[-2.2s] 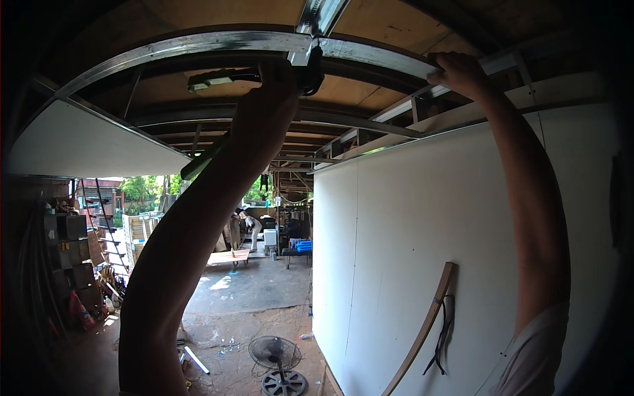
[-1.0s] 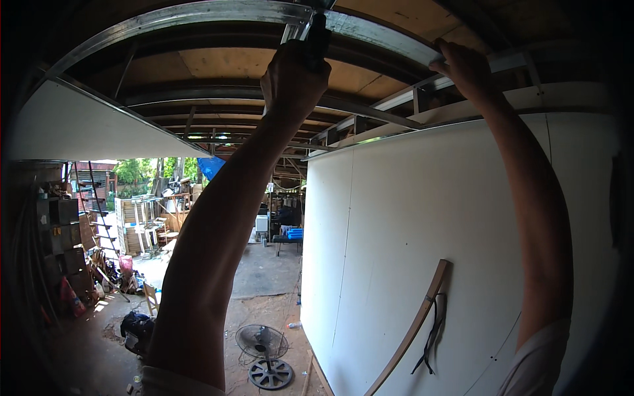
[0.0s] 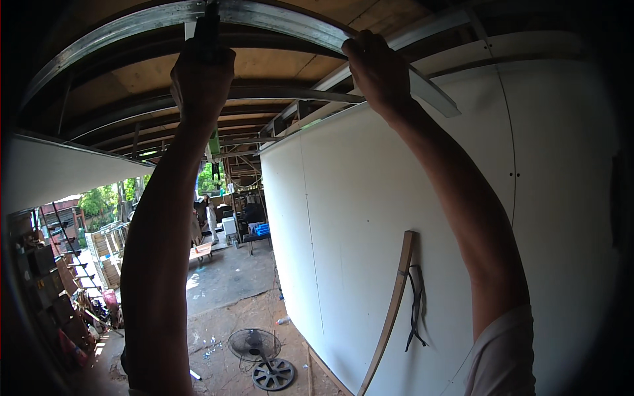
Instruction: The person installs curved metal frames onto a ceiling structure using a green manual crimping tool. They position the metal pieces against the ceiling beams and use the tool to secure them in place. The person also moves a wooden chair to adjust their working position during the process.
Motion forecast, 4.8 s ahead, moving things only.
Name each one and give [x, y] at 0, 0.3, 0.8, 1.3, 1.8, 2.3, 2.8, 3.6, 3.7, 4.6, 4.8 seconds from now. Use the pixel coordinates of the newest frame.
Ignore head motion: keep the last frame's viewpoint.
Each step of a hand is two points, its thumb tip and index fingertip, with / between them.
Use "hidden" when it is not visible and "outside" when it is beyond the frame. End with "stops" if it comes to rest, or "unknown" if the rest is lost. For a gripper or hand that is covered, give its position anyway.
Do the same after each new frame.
black crimping tool with green handles: [206, 38] [213, 35] [216, 35] [215, 38] [211, 41] [213, 53] [217, 59] [216, 60] [231, 63] [224, 59] [222, 61]
long silver metal channel: [347, 43] [342, 47] [336, 61] [316, 57] stops
left hand: [214, 53]/[210, 22] [227, 52]/[214, 49] [226, 53]/[213, 52] [234, 47]/[218, 48] [226, 54]/[212, 55] [238, 99]/[212, 48] [248, 134]/[237, 105] [219, 119]/[217, 110] [239, 127]/[235, 115] [235, 127]/[200, 98] [238, 129]/[211, 94]
right hand: [354, 57]/[352, 50] [353, 68]/[351, 60] [342, 102]/[340, 90] [202, 152]/[240, 79] [184, 107]/[194, 88] [201, 94]/[213, 75] [202, 100]/[211, 84] [204, 95]/[206, 80] [221, 81]/[222, 69] [195, 100]/[218, 70] [197, 96]/[210, 77]

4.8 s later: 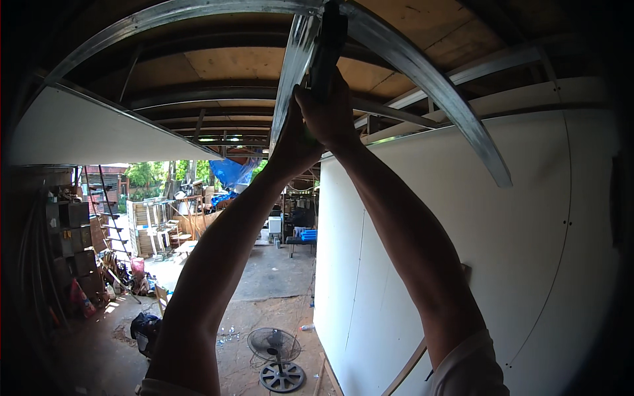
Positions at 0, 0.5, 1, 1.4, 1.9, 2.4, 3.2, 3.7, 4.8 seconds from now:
black crimping tool with green handles: [324, 63] [322, 60] [327, 56] [318, 70] [314, 72] [313, 73] [281, 191] outside hidden
left hand: [330, 136]/[306, 95] [322, 137]/[310, 95] [326, 126]/[314, 99] [310, 154]/[308, 122] [304, 158]/[301, 134] [303, 147]/[279, 105] [303, 277]/[299, 248] outside unknown
right hand: [297, 93]/[311, 77] [284, 86]/[303, 76] [285, 79]/[305, 75] [279, 112]/[305, 65] [306, 109]/[303, 73] [305, 109]/[310, 69] [249, 248]/[281, 185] outside unknown

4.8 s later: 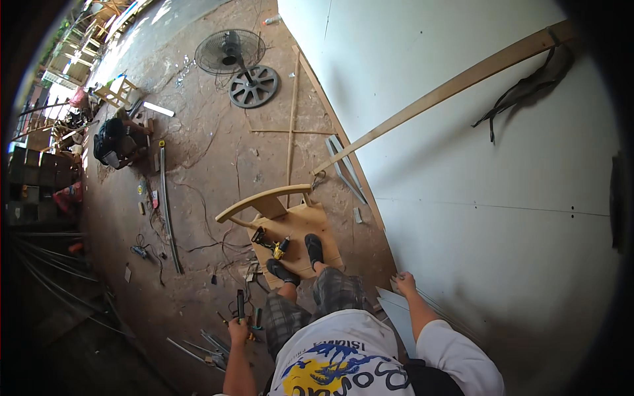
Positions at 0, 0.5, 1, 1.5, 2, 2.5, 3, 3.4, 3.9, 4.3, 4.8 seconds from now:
black crimping tool with green handles: [241, 307] [262, 293] [280, 272] [281, 272] [278, 279] [270, 295] [280, 300] stops
wooden chair: [287, 230] [287, 230] [287, 230] [287, 230] [287, 230] [287, 230] [287, 230] [282, 229] [291, 218] [318, 223] [354, 228]
left hand: [243, 319]/[245, 322] [266, 305]/[264, 305] [285, 287]/[282, 284] [292, 286]/[288, 284] [288, 290]/[283, 288] [278, 299]/[274, 301] [286, 304]/[281, 302] [282, 292]/[285, 288] [277, 284]/[280, 273] [284, 285]/[287, 276] [286, 251]/[291, 247]
right hand: [395, 278]/[401, 274] [375, 280]/[378, 275] [361, 280]/[362, 276] [381, 270]/[383, 265] [310, 313]/[303, 311] [313, 292]/[296, 281] [309, 196]/[311, 186] [293, 199]/[294, 191] [285, 188]/[293, 178] [350, 205]/[358, 200] [405, 233]/[412, 233]

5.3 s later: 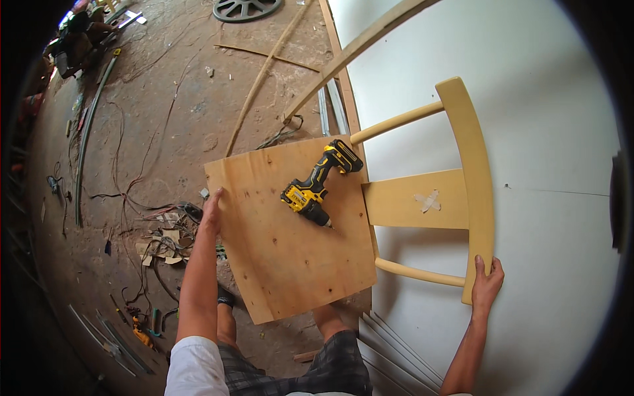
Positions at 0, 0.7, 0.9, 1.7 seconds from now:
yellow and black cordless drill: [316, 183] [302, 181] [284, 192] [126, 274]
left hand: [220, 189]/[226, 193] [311, 213]/[316, 206] [297, 241]/[307, 223] [136, 324]/[129, 296]
right hand: [481, 259]/[484, 260] [472, 263]/[481, 256] [492, 292]/[497, 270] outside

